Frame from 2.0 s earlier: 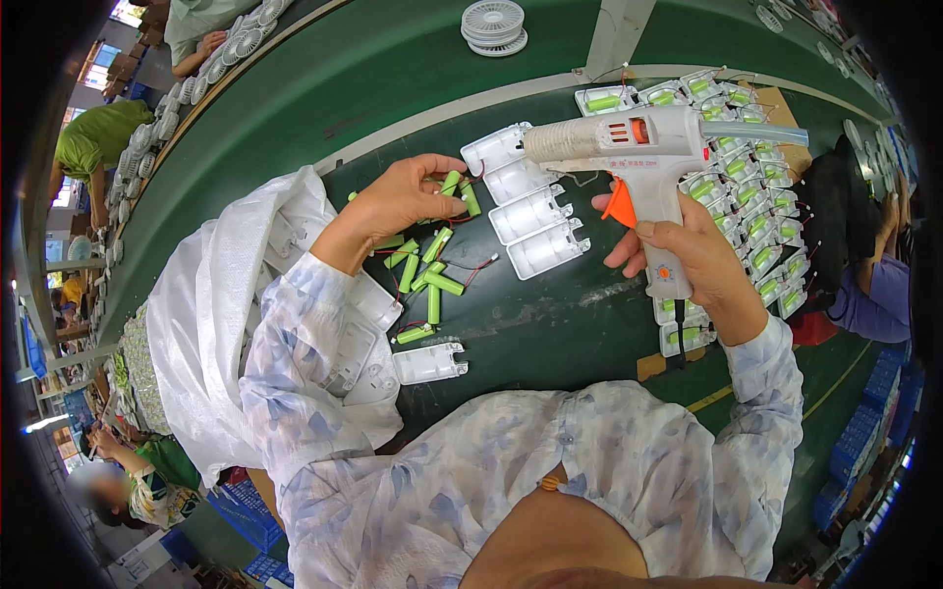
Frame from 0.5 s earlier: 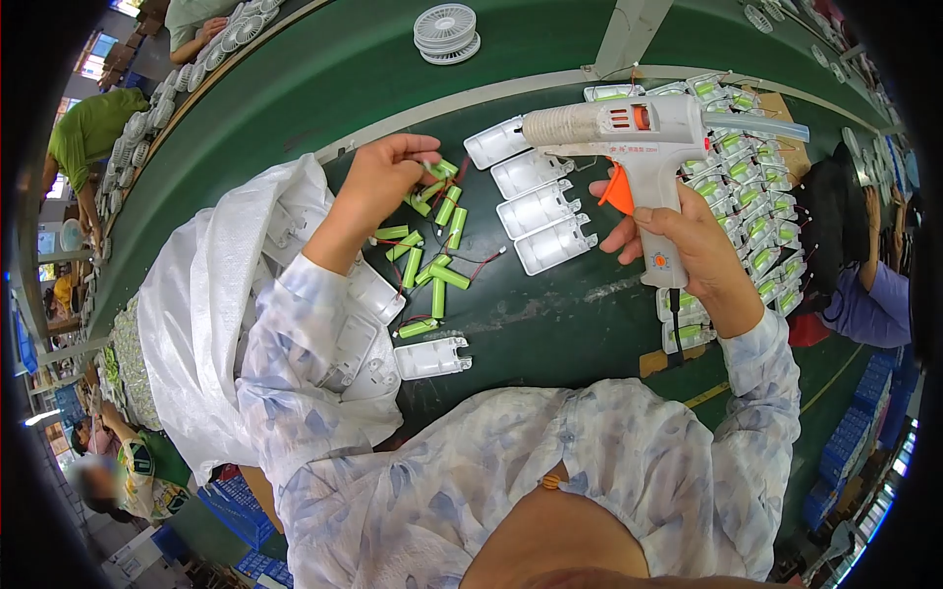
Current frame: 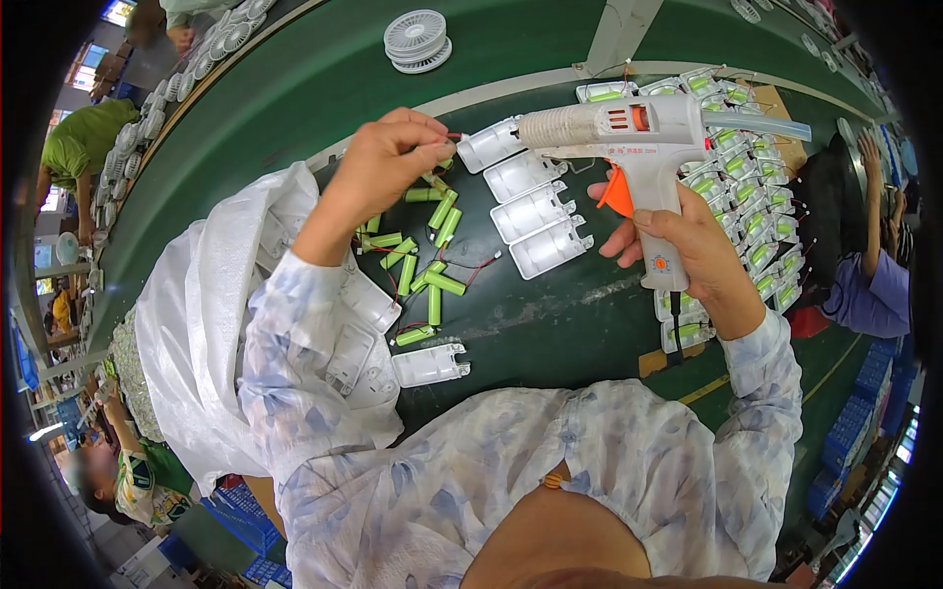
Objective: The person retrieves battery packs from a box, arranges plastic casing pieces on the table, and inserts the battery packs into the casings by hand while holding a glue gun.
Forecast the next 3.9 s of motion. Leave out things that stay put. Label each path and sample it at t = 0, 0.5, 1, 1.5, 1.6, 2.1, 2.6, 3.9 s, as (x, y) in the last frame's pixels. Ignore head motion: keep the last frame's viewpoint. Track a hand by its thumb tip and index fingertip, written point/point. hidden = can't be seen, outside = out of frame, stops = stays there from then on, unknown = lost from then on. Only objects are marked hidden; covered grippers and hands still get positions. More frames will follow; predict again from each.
white hot glue gun with orange trigger: (641, 147) (636, 147) (648, 161) (630, 220) (624, 225) (614, 230) (630, 228) (645, 229)
white plastic casing: (491, 144) (491, 144) (503, 163) (513, 200) stops
green battery pack with wire: (443, 161) (437, 153) (472, 176) (468, 137) (460, 140) (448, 157) (504, 202) (511, 204)
left hand: (445, 152)/(443, 150) (438, 112)/(435, 120) (495, 144)/(488, 150) (479, 99)/(471, 115) (477, 113)/(464, 114) (462, 138)/(454, 136) (511, 176)/(509, 170) (424, 189)/(438, 175)
right hand: (640, 212)/(612, 177) (636, 215)/(609, 184) (646, 230)/(620, 195) (632, 283)/(618, 266) (628, 289)/(616, 276) (619, 290)/(613, 288) (628, 284)/(612, 272) (638, 286)/(626, 279)

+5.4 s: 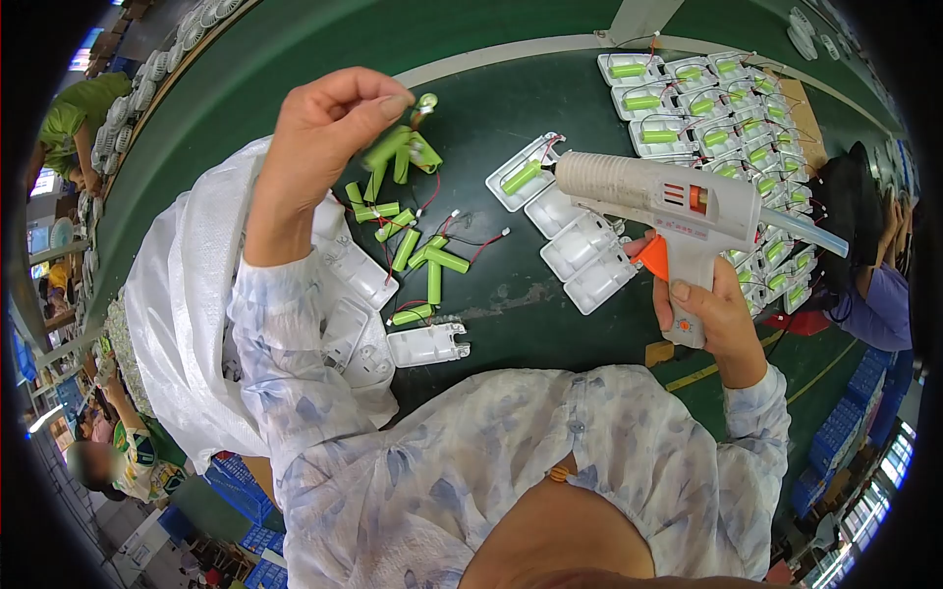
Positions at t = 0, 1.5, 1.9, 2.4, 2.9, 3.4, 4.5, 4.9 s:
white hot glue gun with orange trigger: (682, 216) (690, 224) (695, 227) (706, 235) (689, 259) (684, 252) (695, 242) (698, 253)
green battery pack with wire: hidden hidden (401, 167) (450, 99) (480, 109) (506, 119) (561, 203) (561, 203)
left hand: (398, 105)/(406, 101) (413, 128)/(423, 127) (397, 150)/(408, 140) (481, 63)/(483, 63) (505, 104)/(504, 89) (512, 97)/(504, 93) (497, 120)/(499, 106) (452, 130)/(465, 118)
right hand: (677, 285)/(649, 241) (685, 292)/(657, 248) (689, 297)/(659, 251) (698, 304)/(670, 254) (683, 325)/(664, 286) (676, 312)/(661, 293) (684, 299)/(666, 287) (686, 311)/(672, 301)

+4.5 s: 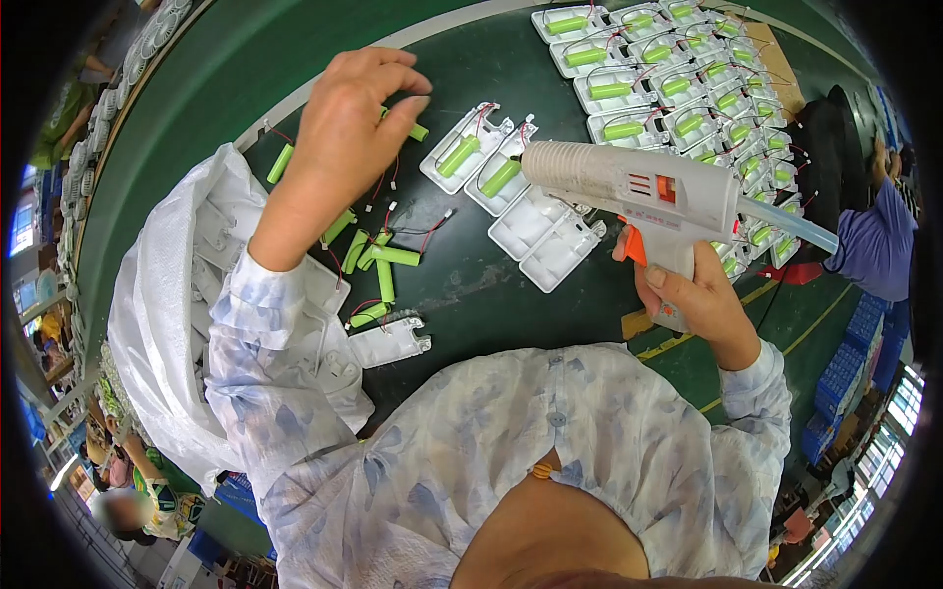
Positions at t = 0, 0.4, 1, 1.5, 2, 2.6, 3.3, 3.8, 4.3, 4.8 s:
white hot glue gun with orange trigger: (657, 203) (662, 215) (653, 198) (677, 251) (684, 264) (687, 255) (690, 271) (651, 278) (667, 270) (674, 279)
green battery pack with wire: (414, 130) (410, 123) (335, 89) (248, 217) (417, 277) hidden hidden hidden (457, 350) (457, 350)
green battery pack with wire: hidden hidden hidden hidden (533, 303) (533, 303) (479, 294) (493, 284) (510, 272) (521, 255)
left hand: (413, 102)/(414, 86) (377, 120)/(391, 104) (321, 105)/(310, 97) (284, 223)/(274, 177) (443, 286)/(427, 252) (510, 325)/(507, 310) (483, 301)/(475, 292) (489, 296)/(493, 286) (506, 256)/(515, 247) (532, 210)/(552, 201)
right hand: (650, 269)/(630, 256) (654, 282)/(639, 272) (666, 287)/(632, 241) (666, 326)/(639, 288) (670, 335)/(646, 293) (674, 324)/(655, 285) (680, 334)/(658, 301) (650, 343)/(633, 313) (663, 333)/(644, 301) (671, 337)/(646, 308)

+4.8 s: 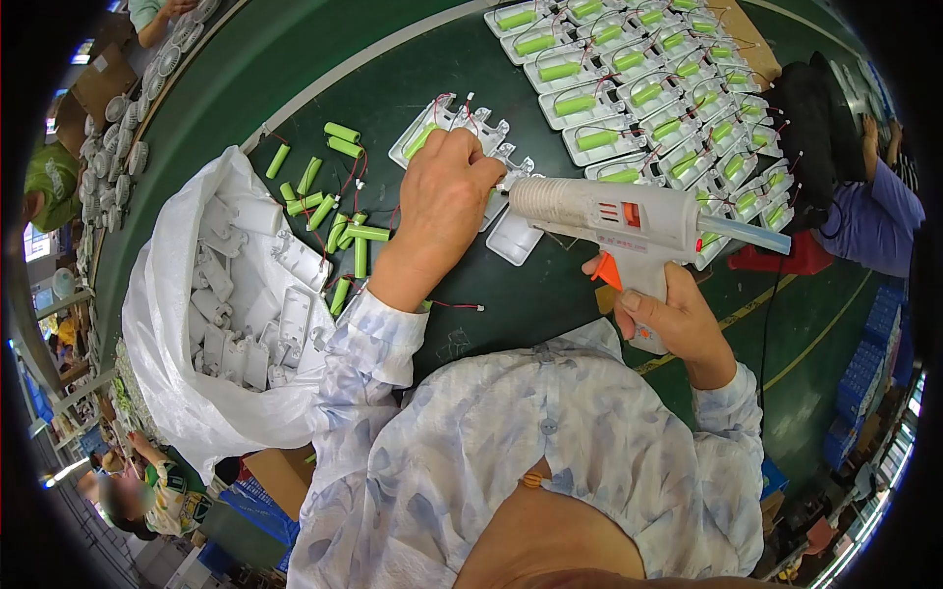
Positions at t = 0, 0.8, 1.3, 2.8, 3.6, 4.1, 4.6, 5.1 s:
white hot glue gun with orange trigger: (623, 230) (618, 214) (628, 224) (666, 222) (677, 222) (676, 226) (673, 232) (644, 257)
white plastic casing: (423, 133) (423, 133) (423, 133) (425, 50) (441, 40) stops
white plastic casing: (474, 135) (474, 135) (474, 135) (443, 76) (461, 65) stops
white plastic casing: (500, 194) (500, 194) (500, 194) (469, 99) (479, 90) stops
white plastic casing: (517, 234) (517, 234) (517, 234) (517, 234) (517, 234) (517, 234) (529, 224) (524, 276)
green battery pack with wire: (420, 141) (420, 141) (420, 141) (421, 55) (437, 45) (441, 38) stops
green battery pack with wire: (459, 157) (459, 157) (459, 157) (437, 82) (458, 68) stops
green battery pack with wire: (464, 217) (481, 194) (481, 194) (468, 103) (478, 94) stops
left hand: (481, 182)/(497, 170) (470, 249)/(469, 226) (470, 235)/(467, 220) (443, 136)/(398, 63) (469, 129)/(414, 57) (464, 116)/(424, 52) (506, 276)/(504, 253) (473, 298)/(464, 285)
right hand: (625, 290)/(600, 266) (614, 276)/(600, 266) (622, 287)/(603, 267) (654, 293)/(625, 246) (664, 292)/(635, 247) (660, 296)/(634, 245) (667, 301)/(631, 241) (637, 330)/(609, 263)

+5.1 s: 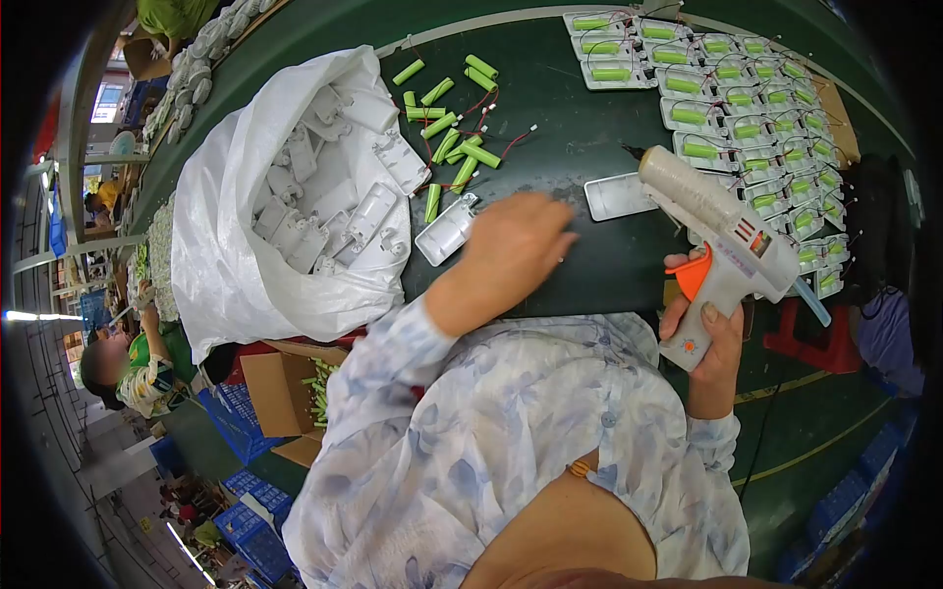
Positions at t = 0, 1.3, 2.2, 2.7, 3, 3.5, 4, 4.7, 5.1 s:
white hot glue gun with orange trigger: (726, 246) (722, 277) (698, 257) (701, 251) (707, 254) (711, 256) (715, 256) (722, 261) (732, 276)
white plastic casing: (448, 230) (600, 199) (601, 214) stops
white plastic casing: hidden hidden hidden (378, 173) (373, 167) (376, 167) (382, 181) (514, 135) (565, 156)
white plastic casing: hidden hidden hidden hidden hidden hidden (346, 196) (474, 124) (537, 131)
left hand: (566, 239)/(565, 221) (590, 240)/(582, 228) (378, 182)/(368, 185) (389, 207)/(369, 174) (394, 207)/(382, 174) (393, 190)/(391, 184) (380, 212)/(380, 203) (475, 188)/(488, 178) (517, 174)/(533, 169)
right hand: (709, 306)/(693, 248) (700, 332)/(692, 278) (678, 320)/(668, 266) (681, 314)/(670, 260) (687, 315)/(677, 260) (692, 315)/(675, 264) (694, 314)/(680, 265) (700, 320)/(686, 266) (708, 332)/(694, 276)

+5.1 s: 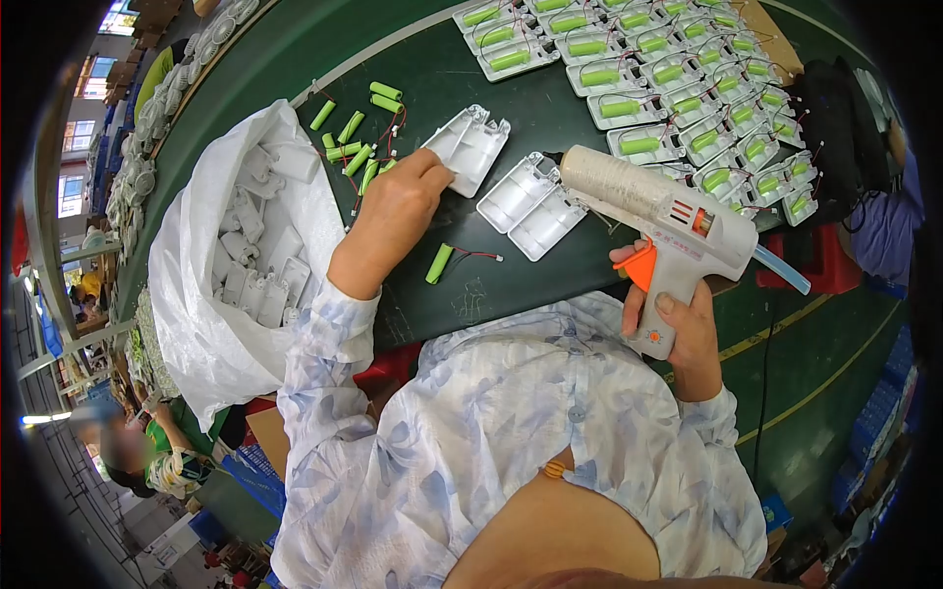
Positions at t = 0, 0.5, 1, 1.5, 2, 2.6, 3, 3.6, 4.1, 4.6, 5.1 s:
white hot glue gun with orange trigger: (676, 230) (653, 203) (618, 177) (589, 188) (580, 187) (592, 182) (605, 186) (614, 182) (607, 179) (594, 189) (625, 233)
white plastic casing: (477, 156) (504, 186) (501, 200) stops
white plastic casing: (452, 138) (478, 154) (485, 161) stops
green battery pack with wire: (439, 264) (439, 264) (439, 264) (439, 264) (439, 264) (439, 264) (439, 264) (439, 264) (441, 251) (444, 237) (447, 221)
green battery pack with wire: hidden hidden hidden (358, 169) (425, 215) (455, 184) (477, 162) stops
left hand: (435, 187)/(449, 179) (464, 216)/(475, 204) (394, 188)/(399, 167) (369, 175)/(364, 157) (430, 222)/(418, 208) (436, 209)/(431, 199) (473, 148)/(473, 142) (452, 180)/(443, 163) (441, 260)/(447, 239) (441, 239)/(443, 231) (439, 203)/(436, 195)
right hand: (662, 297)/(637, 241) (650, 284)/(618, 223) (611, 259)/(595, 217) (594, 257)/(580, 229) (586, 252)/(579, 238) (595, 243)/(582, 233) (606, 250)/(585, 228) (608, 243)/(596, 229) (600, 240)/(589, 229) (598, 251)/(586, 235) (626, 294)/(613, 263)

